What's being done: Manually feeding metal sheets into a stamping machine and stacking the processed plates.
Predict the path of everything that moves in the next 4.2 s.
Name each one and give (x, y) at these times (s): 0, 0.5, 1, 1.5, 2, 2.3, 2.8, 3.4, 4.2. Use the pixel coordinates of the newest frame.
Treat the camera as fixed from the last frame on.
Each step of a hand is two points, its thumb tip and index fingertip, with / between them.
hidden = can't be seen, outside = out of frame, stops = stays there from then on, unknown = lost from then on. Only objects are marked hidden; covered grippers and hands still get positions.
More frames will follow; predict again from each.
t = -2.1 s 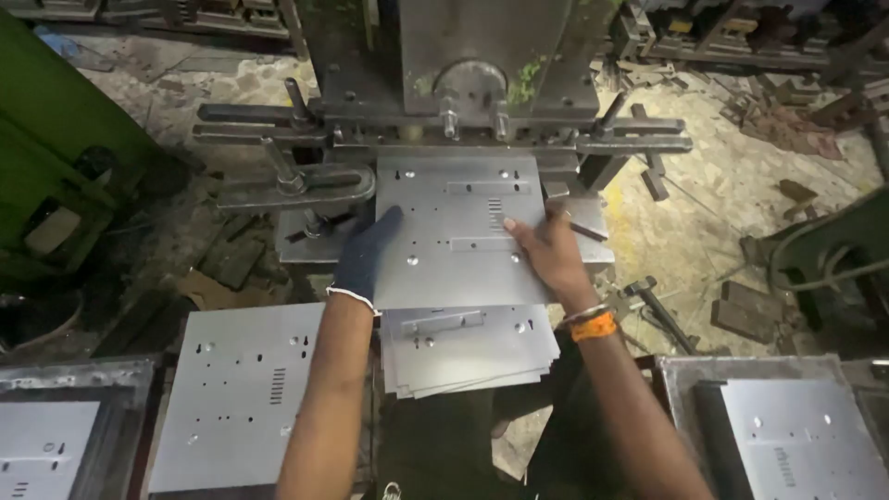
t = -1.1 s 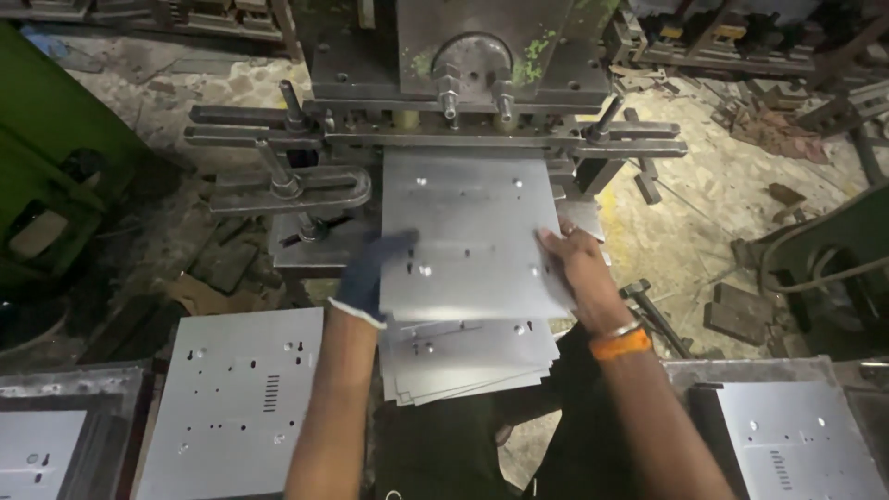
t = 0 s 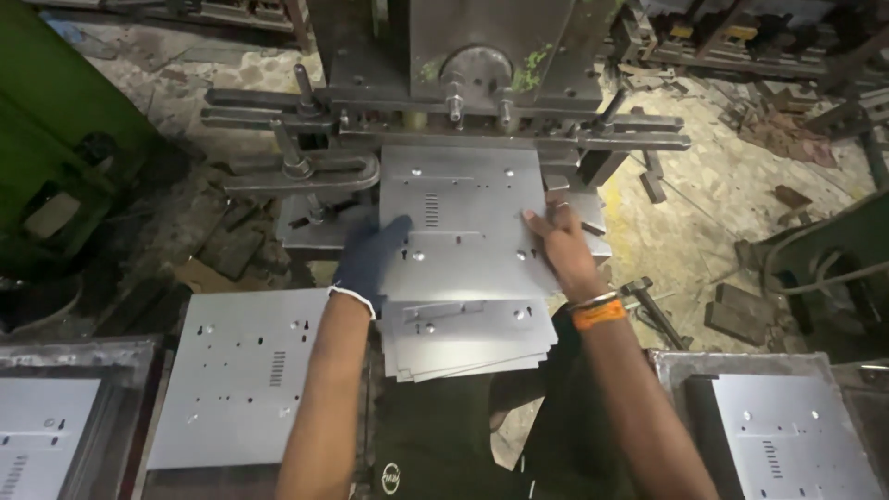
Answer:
perforated metal sheet: (465, 222) (459, 303) stops
perforated metal sheet: (240, 375) (240, 375) (240, 392) (238, 391) (328, 358) (470, 261) (468, 219) (469, 217) (476, 282)
left hand: (406, 221)/(409, 217) (208, 359)/(157, 359) (209, 362)/(177, 388) (208, 363)/(175, 387) (262, 365)/(257, 343) (409, 268)/(407, 248) (407, 205)/(408, 197) (406, 199)/(411, 194) (422, 305)/(433, 279)
right hand: (528, 213)/(536, 199) (303, 391)/(316, 350) (277, 396)/(314, 369) (258, 421)/(314, 372) (403, 356)/(414, 329) (545, 262)/(550, 242) (537, 211)/(533, 206) (533, 204)/(544, 196) (519, 267)/(558, 248)

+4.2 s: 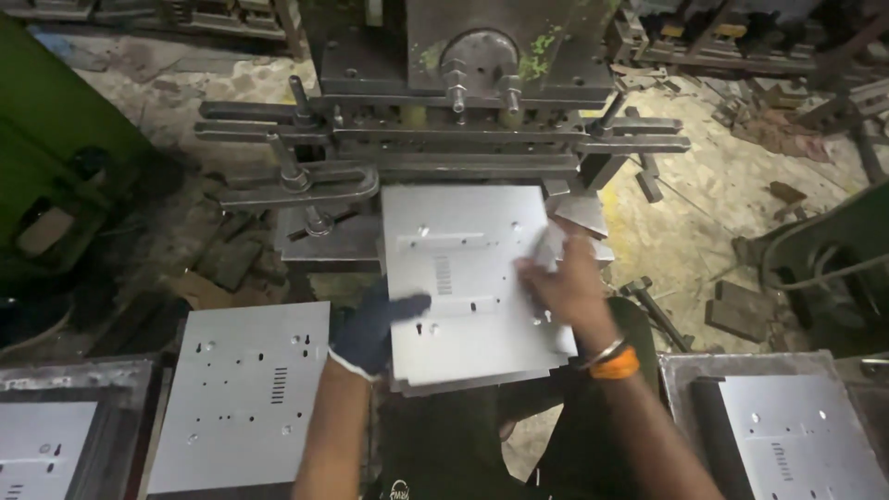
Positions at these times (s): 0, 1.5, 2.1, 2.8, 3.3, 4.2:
perforated metal sheet: (475, 281) (446, 322) stops
left hand: (423, 304)/(433, 278) (195, 359)/(153, 367) (186, 380)/(171, 409) (185, 392)/(177, 410) (191, 405)/(181, 447) (195, 415)/(187, 411)
right hand: (518, 264)/(556, 245) (319, 383)/(334, 343) (268, 437)/(297, 411) (285, 445)/(296, 426) (283, 434)/(287, 422) (283, 424)/(295, 385)

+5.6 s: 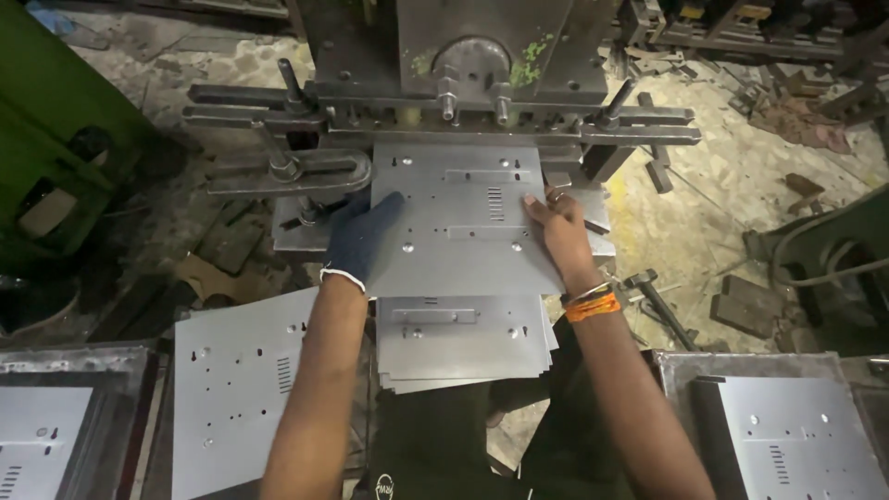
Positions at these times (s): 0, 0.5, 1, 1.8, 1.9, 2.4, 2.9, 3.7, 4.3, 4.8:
perforated metal sheet: (463, 218) (457, 254) (475, 283) (471, 208) (464, 205) (464, 206) (462, 205) (461, 240) (452, 284) (452, 284)
left hand: (397, 201)/(397, 189) (339, 232)/(395, 216) (403, 322)/(411, 273) (413, 211)/(411, 207) (400, 208)/(402, 207) (400, 201)/(403, 207) (394, 198)/(397, 198) (391, 242)/(389, 232) (219, 366)/(188, 397) (202, 358)/(193, 403)
right hand: (527, 200)/(527, 204) (502, 233)/(507, 217) (485, 271)/(515, 214) (539, 197)/(536, 204) (532, 196)/(536, 209) (527, 195)/(535, 211) (524, 195)/(531, 213) (524, 235)/(529, 230) (289, 404)/(295, 395) (286, 392)/(311, 356)

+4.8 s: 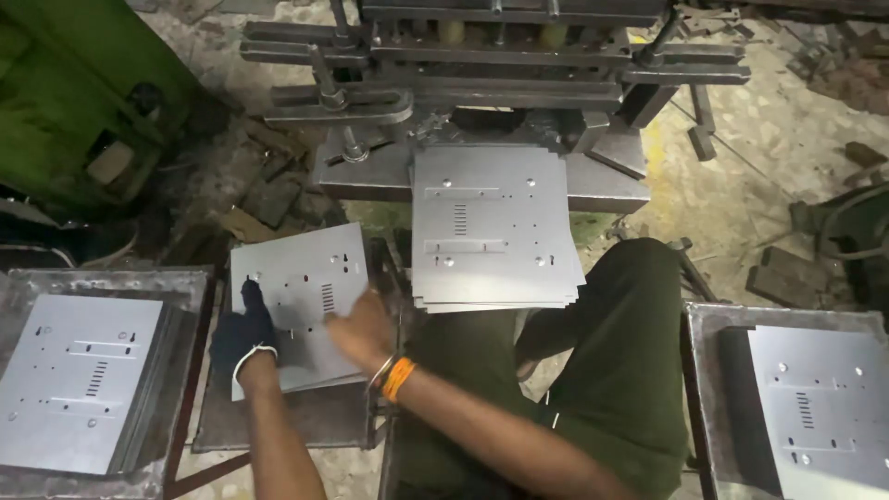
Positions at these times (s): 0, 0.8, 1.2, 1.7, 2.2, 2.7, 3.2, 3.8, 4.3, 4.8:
perforated metal sheet: (300, 308) (294, 310) (289, 307) (268, 298) (428, 242) (519, 124) (515, 121) (512, 155) (524, 162) (517, 115)
left hand: (248, 283)/(239, 326) (243, 282)/(232, 328) (248, 282)/(232, 326) (244, 281)/(231, 322) (351, 248)/(356, 237) (451, 127)/(448, 123) (440, 124)/(441, 116) (449, 163)/(457, 173) (463, 207)/(474, 184) (443, 121)/(442, 113)
right hand: (325, 316)/(348, 288) (301, 350)/(355, 296) (322, 331)/(336, 311) (286, 342)/(300, 302) (490, 244)/(504, 216) (577, 136)/(573, 143) (568, 138)/(571, 145) (535, 160)/(545, 127) (556, 181)/(603, 139) (569, 132)/(570, 141)

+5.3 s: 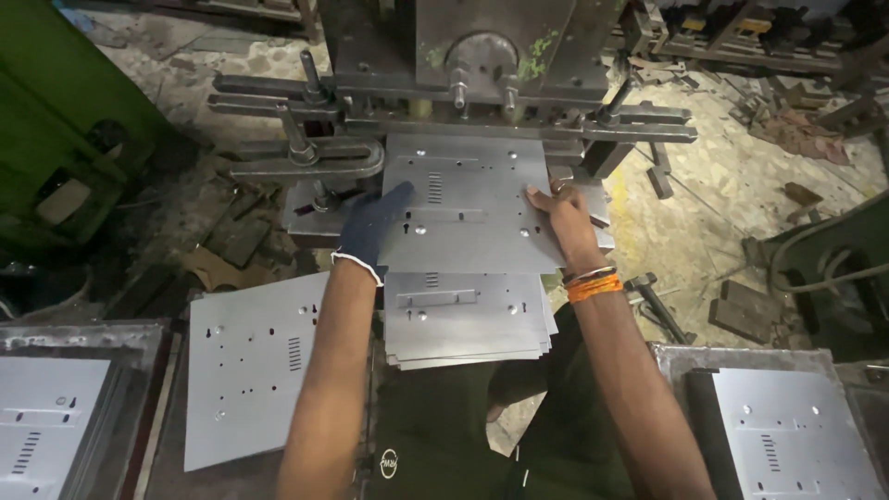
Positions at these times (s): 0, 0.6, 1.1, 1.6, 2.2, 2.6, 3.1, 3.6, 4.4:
perforated metal sheet: (469, 201) (492, 273) stops
perforated metal sheet: (253, 367) (253, 367) (253, 368) (408, 302) (479, 198) (476, 196) (456, 260) (487, 219) (479, 192)
left hand: (405, 187)/(408, 187) (270, 256)/(280, 253) (199, 369)/(182, 402) (333, 325)/(327, 283) (413, 191)/(417, 188) (410, 188)/(416, 186) (410, 246)/(437, 230) (433, 237)/(441, 209) (404, 187)/(409, 187)
right hand: (531, 190)/(529, 194) (509, 234)/(522, 210) (274, 398)/(291, 369) (486, 311)/(485, 295) (543, 198)/(541, 197) (538, 194)/(540, 192) (478, 231)/(469, 185) (563, 218)/(583, 204) (542, 192)/(538, 187)

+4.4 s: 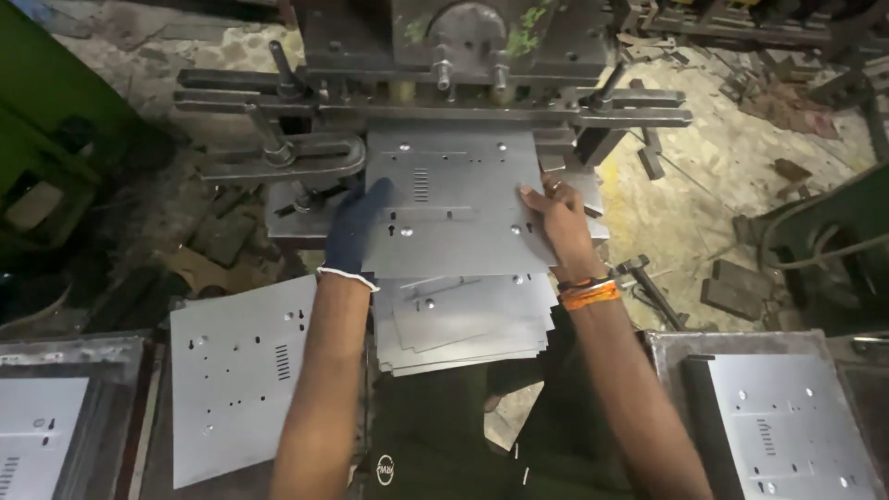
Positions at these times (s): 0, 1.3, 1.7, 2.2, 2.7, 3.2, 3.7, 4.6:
perforated metal sheet: (456, 199) (425, 330) stops
perforated metal sheet: (242, 375) (238, 393) (235, 394) (245, 381) (455, 225) (446, 198) (431, 262) (450, 213)
left hand: (382, 188)/(388, 188) (193, 368)/(170, 404) (195, 377)/(175, 408) (194, 382)/(176, 391) (396, 235)/(399, 213) (380, 186)/(383, 180) (384, 243)/(389, 214) (382, 211)/(388, 207)
right hand: (522, 189)/(519, 183) (269, 410)/(287, 380) (277, 398)/(312, 368) (299, 383)/(296, 381) (529, 218)/(524, 209) (517, 186)/(520, 196) (481, 235)/(488, 198) (525, 203)/(521, 197)

